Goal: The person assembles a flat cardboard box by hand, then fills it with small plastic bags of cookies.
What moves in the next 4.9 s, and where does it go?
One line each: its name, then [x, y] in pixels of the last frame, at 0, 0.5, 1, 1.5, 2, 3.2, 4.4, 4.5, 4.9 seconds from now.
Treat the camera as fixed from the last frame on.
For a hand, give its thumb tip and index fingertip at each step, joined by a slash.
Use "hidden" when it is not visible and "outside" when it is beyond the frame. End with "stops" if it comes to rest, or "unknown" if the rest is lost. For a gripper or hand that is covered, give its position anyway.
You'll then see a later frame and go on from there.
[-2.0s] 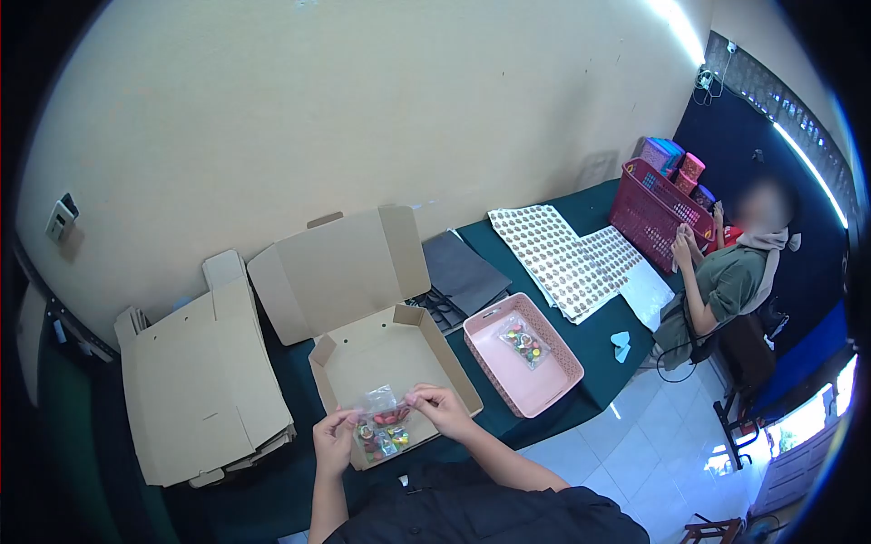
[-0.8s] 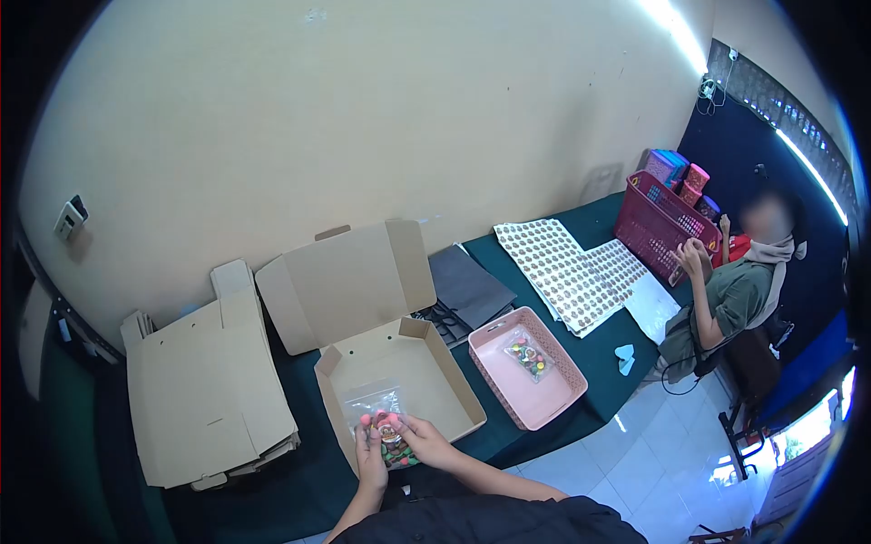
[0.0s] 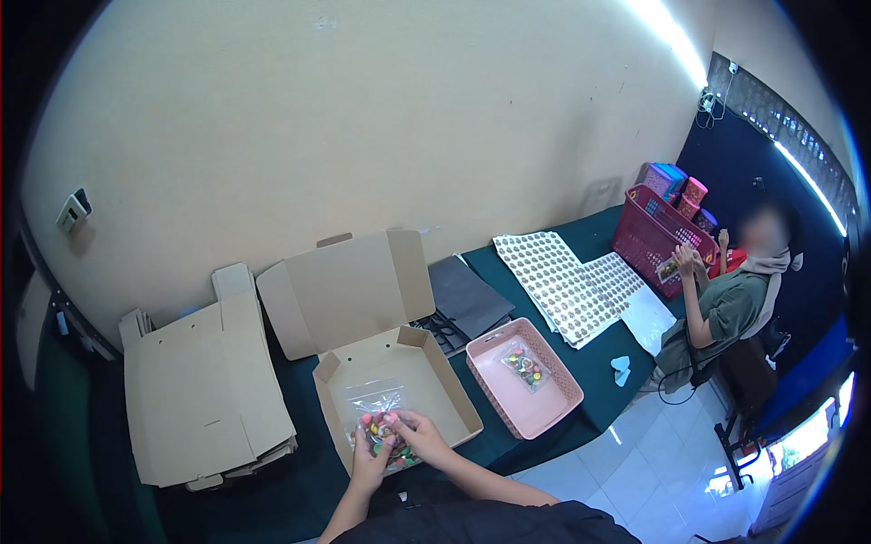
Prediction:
clear bag of colorful cookies: [382, 430] [406, 444] [396, 450] [393, 430] [389, 441] [418, 426] stops
left hand: [392, 438]/[375, 417] [396, 442]/[385, 425] [376, 430]/[370, 418] [395, 438]/[393, 425] [353, 429]/[381, 422] [382, 450]/[376, 440] [408, 460]/[395, 445] [410, 456]/[397, 441] unknown
right hand: [391, 420]/[381, 417] [408, 414]/[399, 415] [410, 425]/[394, 425] [400, 421]/[400, 407] [410, 423]/[391, 430] [425, 425]/[428, 403] [411, 439]/[403, 423] stops

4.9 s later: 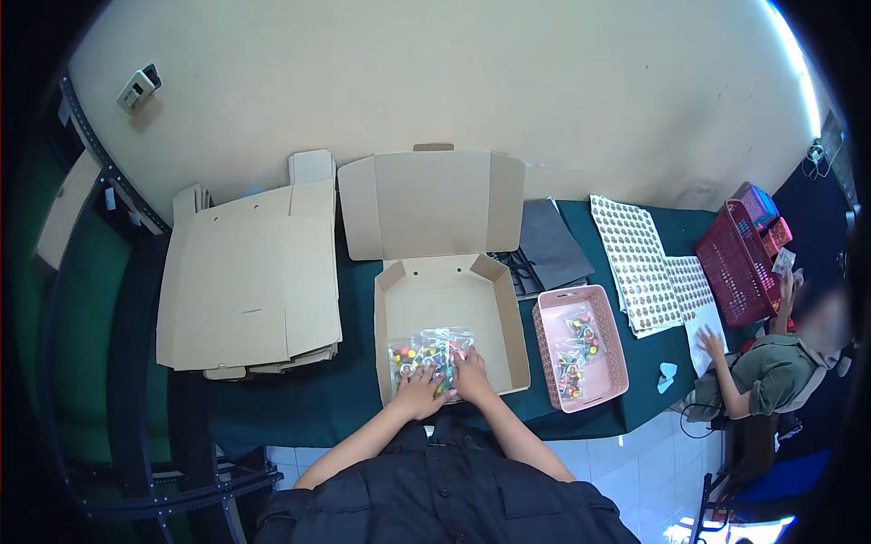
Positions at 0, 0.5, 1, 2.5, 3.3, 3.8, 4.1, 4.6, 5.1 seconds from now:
clear bag of colorful cookies: [569, 374] [569, 374] [571, 364] [470, 349] [461, 366] [472, 365] [477, 368] [470, 393] [465, 355]
right hand: [457, 372]/[454, 353] [469, 367]/[468, 348] [569, 363]/[583, 351] [471, 359]/[467, 352] [470, 359]/[455, 359] [479, 354]/[469, 354] [482, 354]/[472, 355] [479, 368]/[467, 372] [465, 372]/[470, 341]

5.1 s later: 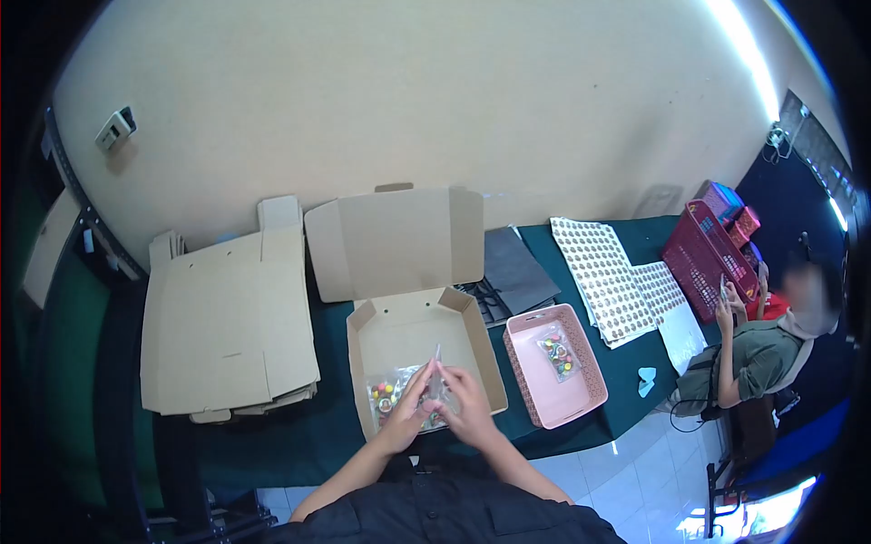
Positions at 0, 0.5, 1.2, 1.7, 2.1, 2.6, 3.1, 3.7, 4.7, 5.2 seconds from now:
clear bag of colorful cookies: [437, 384] [464, 406] [476, 369] [453, 413] [470, 422] [437, 392] [458, 403] [478, 374] [460, 388] [450, 385]
left hand: [439, 405]/[432, 365] [432, 399]/[438, 391] [411, 390]/[414, 379] [422, 404]/[419, 398] [418, 398]/[426, 395] [413, 393]/[417, 388] [438, 413]/[431, 398] [396, 396]/[387, 379] [398, 413]/[394, 402] [395, 411]/[392, 403]
right hand: [440, 399]/[441, 370] [444, 393]/[444, 382] [472, 376]/[462, 371] [434, 388]/[446, 367] [455, 380]/[444, 386] [426, 397]/[428, 376] [448, 381]/[436, 380] [471, 367]/[471, 360] [470, 392]/[469, 380] [437, 402]/[447, 403]

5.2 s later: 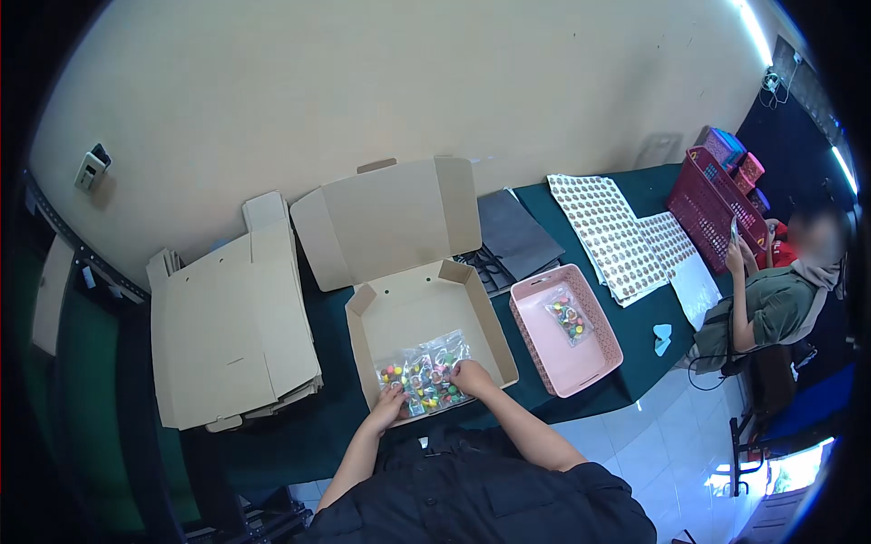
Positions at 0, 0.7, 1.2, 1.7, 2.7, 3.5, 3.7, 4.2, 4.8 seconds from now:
clear bag of colorful cookies: [568, 318] [568, 318] [568, 318] [568, 318] [434, 341] [422, 373] [421, 376] stops
left hand: [405, 393]/[403, 385] [408, 394]/[407, 384] [417, 402]/[417, 393] [409, 397]/[411, 388] [438, 384]/[425, 352] [410, 378]/[408, 367] [406, 378]/[408, 369] [412, 380]/[412, 368] [401, 381]/[409, 370]
right hand: [447, 379]/[457, 379] [433, 384]/[438, 381] [431, 380]/[436, 381] [485, 330]/[491, 339] [433, 367]/[441, 338] [418, 376]/[412, 373] [423, 375]/[413, 374] stops

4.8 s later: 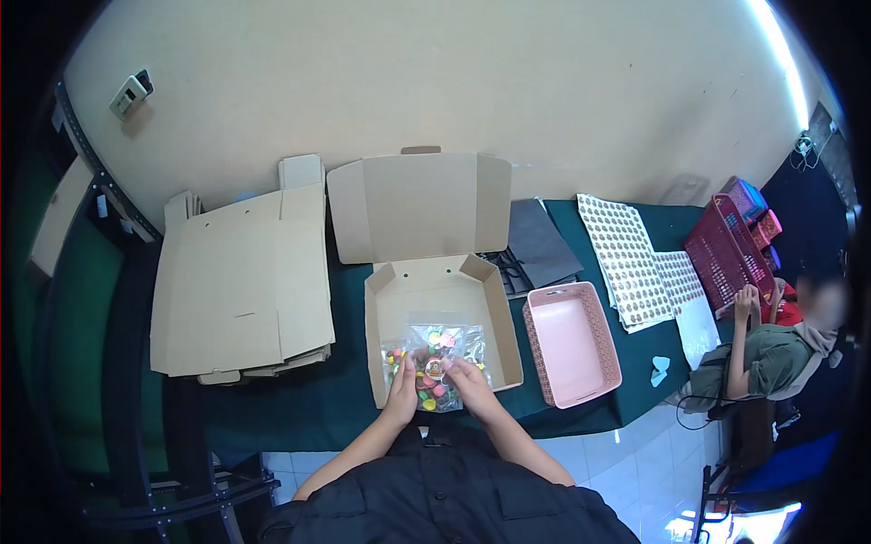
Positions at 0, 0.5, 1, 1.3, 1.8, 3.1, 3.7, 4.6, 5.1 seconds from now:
clear bag of colorful cookies: [434, 367] [453, 368] [450, 375] [444, 376] [463, 379] [440, 382] [425, 387] [439, 395] [459, 381]
left hand: [417, 363]/[425, 354] [457, 394]/[445, 361] [447, 378]/[444, 362] [427, 367]/[436, 361] [467, 403]/[452, 365] [440, 380]/[442, 371] [392, 362]/[415, 361] [429, 370]/[426, 360] [449, 380]/[452, 363]
right hand: [444, 365]/[433, 361] [455, 366]/[446, 366] [449, 368]/[442, 369] [447, 373]/[438, 367] [478, 348]/[471, 347] [446, 367]/[451, 356] [453, 368]/[431, 367] [446, 361]/[439, 361] [489, 341]/[466, 340]

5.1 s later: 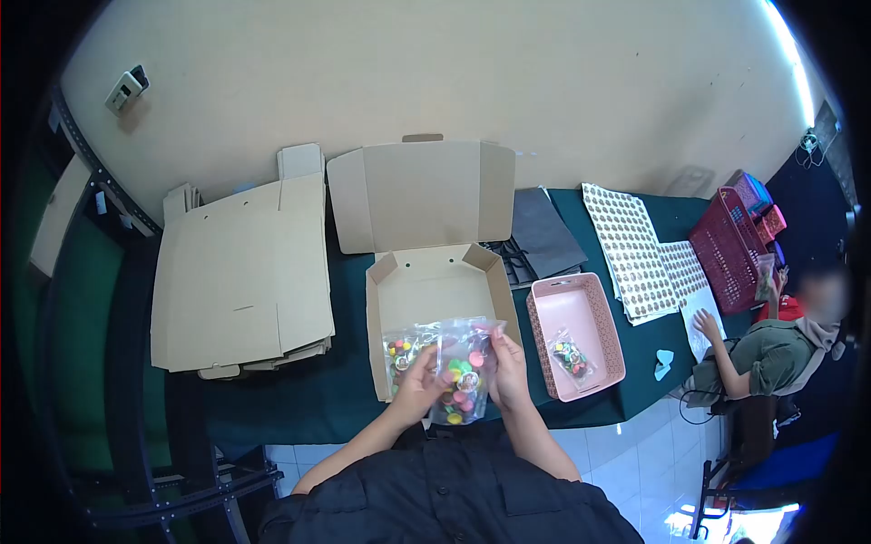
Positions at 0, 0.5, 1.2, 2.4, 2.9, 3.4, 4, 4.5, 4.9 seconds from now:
clear bag of colorful cookies: [461, 374] [449, 367] [489, 340] [488, 339] [489, 341] [489, 341] [491, 347] stops
left hand: [452, 374]/[455, 356] [428, 359]/[442, 353] [434, 370]/[421, 345] [414, 376]/[402, 362] stops
right hand: [493, 333]/[469, 332] [465, 357]/[452, 347] [495, 331]/[497, 332] [487, 350]/[497, 334] [482, 347]/[485, 347] [481, 349]/[493, 345] [462, 352]/[470, 355] [437, 361]/[447, 356] [436, 355]/[443, 356]

